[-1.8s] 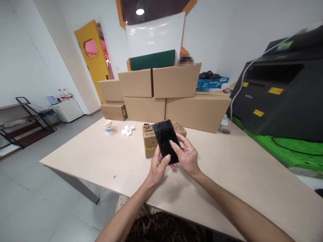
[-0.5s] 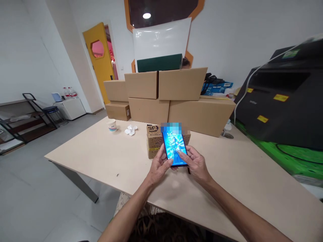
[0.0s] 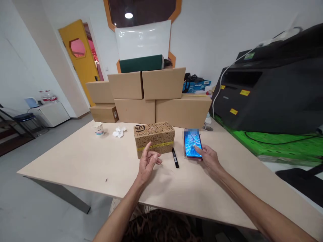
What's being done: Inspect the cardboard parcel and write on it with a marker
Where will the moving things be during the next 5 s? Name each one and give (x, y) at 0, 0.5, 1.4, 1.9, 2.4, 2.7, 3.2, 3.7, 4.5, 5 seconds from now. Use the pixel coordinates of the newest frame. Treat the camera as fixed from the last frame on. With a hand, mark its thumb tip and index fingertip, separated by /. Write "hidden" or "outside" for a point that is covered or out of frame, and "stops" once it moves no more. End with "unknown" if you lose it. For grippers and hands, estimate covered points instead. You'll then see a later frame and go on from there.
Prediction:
SF cardboard parcel with yellow tape: (154, 138) (154, 138) (154, 138) (149, 132) (148, 142) (149, 137) (150, 131) (149, 130) (148, 133) (151, 134)
left hand: (155, 155)/(150, 142) (157, 155)/(151, 142) (138, 145)/(135, 140) (122, 129)/(132, 128) (123, 132)/(134, 135) (129, 138)/(128, 131) (119, 133)/(129, 132) (128, 136)/(132, 134) (132, 139)/(129, 133) (128, 135)/(130, 133)
right hand: (192, 145)/(197, 147) (191, 150)/(198, 152) (188, 141)/(189, 142) (174, 126)/(167, 132) (165, 131)/(164, 138) (168, 131)/(165, 132) (173, 129)/(167, 128) (172, 132)/(166, 126) (162, 136)/(161, 133) (170, 133)/(168, 136)

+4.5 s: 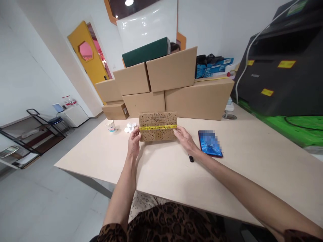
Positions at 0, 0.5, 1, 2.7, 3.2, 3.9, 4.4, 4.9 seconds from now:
SF cardboard parcel with yellow tape: (158, 127) (161, 128) (160, 139) (161, 135) (166, 134) (159, 131) (157, 128) (159, 127)
black marker pen: (191, 159) (191, 159) (191, 159) (191, 159) (191, 159) (190, 155) (192, 145) (194, 133)
left hand: (142, 134)/(138, 128) (138, 131)/(140, 129) (131, 129)/(138, 130) (153, 137)/(155, 137) (146, 134)/(152, 132) (138, 131)/(145, 128) (134, 129)/(140, 128) (133, 131)/(138, 124)
right hand: (173, 129)/(172, 126) (181, 125)/(180, 129) (185, 123)/(180, 130) (173, 128)/(167, 129) (177, 122)/(166, 124) (183, 143)/(179, 137) (182, 119)/(178, 125) (174, 128)/(174, 131)

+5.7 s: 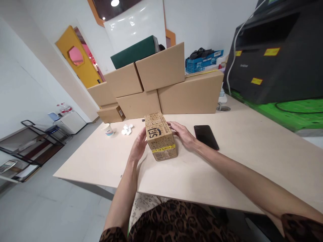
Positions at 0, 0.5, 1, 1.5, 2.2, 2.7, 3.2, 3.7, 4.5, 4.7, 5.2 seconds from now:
SF cardboard parcel with yellow tape: (160, 136) (156, 128) (152, 140) (155, 133) (152, 127) (147, 129) (149, 130) (153, 126) (159, 135) (159, 131) (163, 133)
left hand: (140, 134)/(147, 128) (137, 139)/(141, 128) (134, 133)/(140, 131) (136, 135)/(140, 131) (129, 132)/(137, 128) (126, 135)/(130, 133) (129, 133)/(133, 130) (141, 142)/(135, 125) (136, 133)/(138, 126) (144, 140)/(136, 124) (134, 134)/(139, 129)
right hand: (170, 123)/(164, 124) (173, 124)/(167, 118) (171, 124)/(165, 124) (170, 124)/(166, 125) (170, 127)/(162, 121) (166, 134)/(162, 131) (184, 129)/(182, 127) (172, 126)/(167, 123) (176, 120)/(171, 119) (182, 116)/(174, 118) (181, 116)/(180, 120)

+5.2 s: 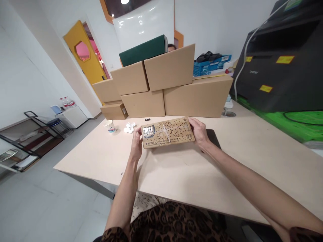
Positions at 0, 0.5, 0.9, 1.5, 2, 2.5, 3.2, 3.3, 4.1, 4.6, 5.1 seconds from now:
SF cardboard parcel with yellow tape: (168, 133) (171, 147) (170, 139) (166, 137) (166, 133) (170, 137) (172, 143) (175, 144) (164, 139) (172, 125) (184, 132)
left hand: (138, 132)/(143, 127) (146, 146)/(151, 142) (146, 135)/(145, 127) (148, 134)/(150, 131) (137, 130)/(147, 128) (145, 140)/(149, 130) (142, 137)/(153, 136) (144, 145)/(154, 138) (148, 131)/(150, 134) (165, 147)/(163, 119) (175, 150)/(179, 122)
right hand: (187, 118)/(185, 122) (188, 134)/(187, 136) (201, 129)/(194, 130) (191, 133)/(187, 130) (187, 150)/(187, 123) (199, 131)/(192, 123) (198, 130)/(191, 127) (199, 129)/(191, 126) (178, 152)/(176, 135) (198, 130)/(194, 125) (197, 127)/(189, 125)

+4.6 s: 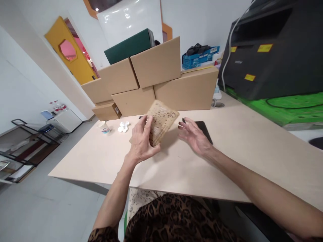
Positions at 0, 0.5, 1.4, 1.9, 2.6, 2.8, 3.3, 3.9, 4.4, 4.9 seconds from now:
SF cardboard parcel with yellow tape: (161, 122) (176, 127) (166, 126) (158, 121) (153, 120) stops
black marker pen: (184, 121) (184, 121) (184, 121) (184, 121) (184, 112) (190, 105) (160, 124) (158, 123) (161, 121) (186, 113)
left hand: (157, 144)/(152, 116) (167, 145)/(168, 118) (156, 144)/(143, 121) (150, 137)/(136, 113) (151, 139)/(134, 115) (151, 138)/(137, 115) (151, 138)/(139, 116) stops
right hand: (187, 123)/(184, 119) (186, 121)/(180, 120) (186, 119)/(177, 120) (184, 111)/(177, 119) (191, 116)/(191, 114) (202, 102)/(204, 106) (170, 128)/(170, 130) (166, 124)/(166, 128) (166, 122)/(168, 125) (189, 112)/(189, 111)

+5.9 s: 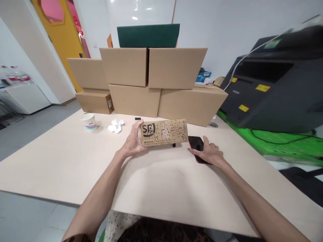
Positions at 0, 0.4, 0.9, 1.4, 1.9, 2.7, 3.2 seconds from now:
smartphone with red edges: (199, 148) (199, 150) (209, 140) (172, 141) (173, 139) (171, 137) (174, 135)
SF cardboard parcel with yellow tape: (164, 132) (158, 136) (156, 146) stops
left hand: (150, 147)/(143, 120) (145, 146)/(138, 116) (140, 139)/(130, 121) (174, 154)/(163, 135) (170, 149)/(157, 130) (169, 146)/(155, 128) (172, 145)/(160, 126)
right hand: (189, 147)/(204, 137) (191, 148)/(198, 144) (212, 135)/(210, 136) (177, 136)/(176, 131) (176, 135)/(174, 130) (174, 132)/(172, 128) (175, 131)/(176, 125)

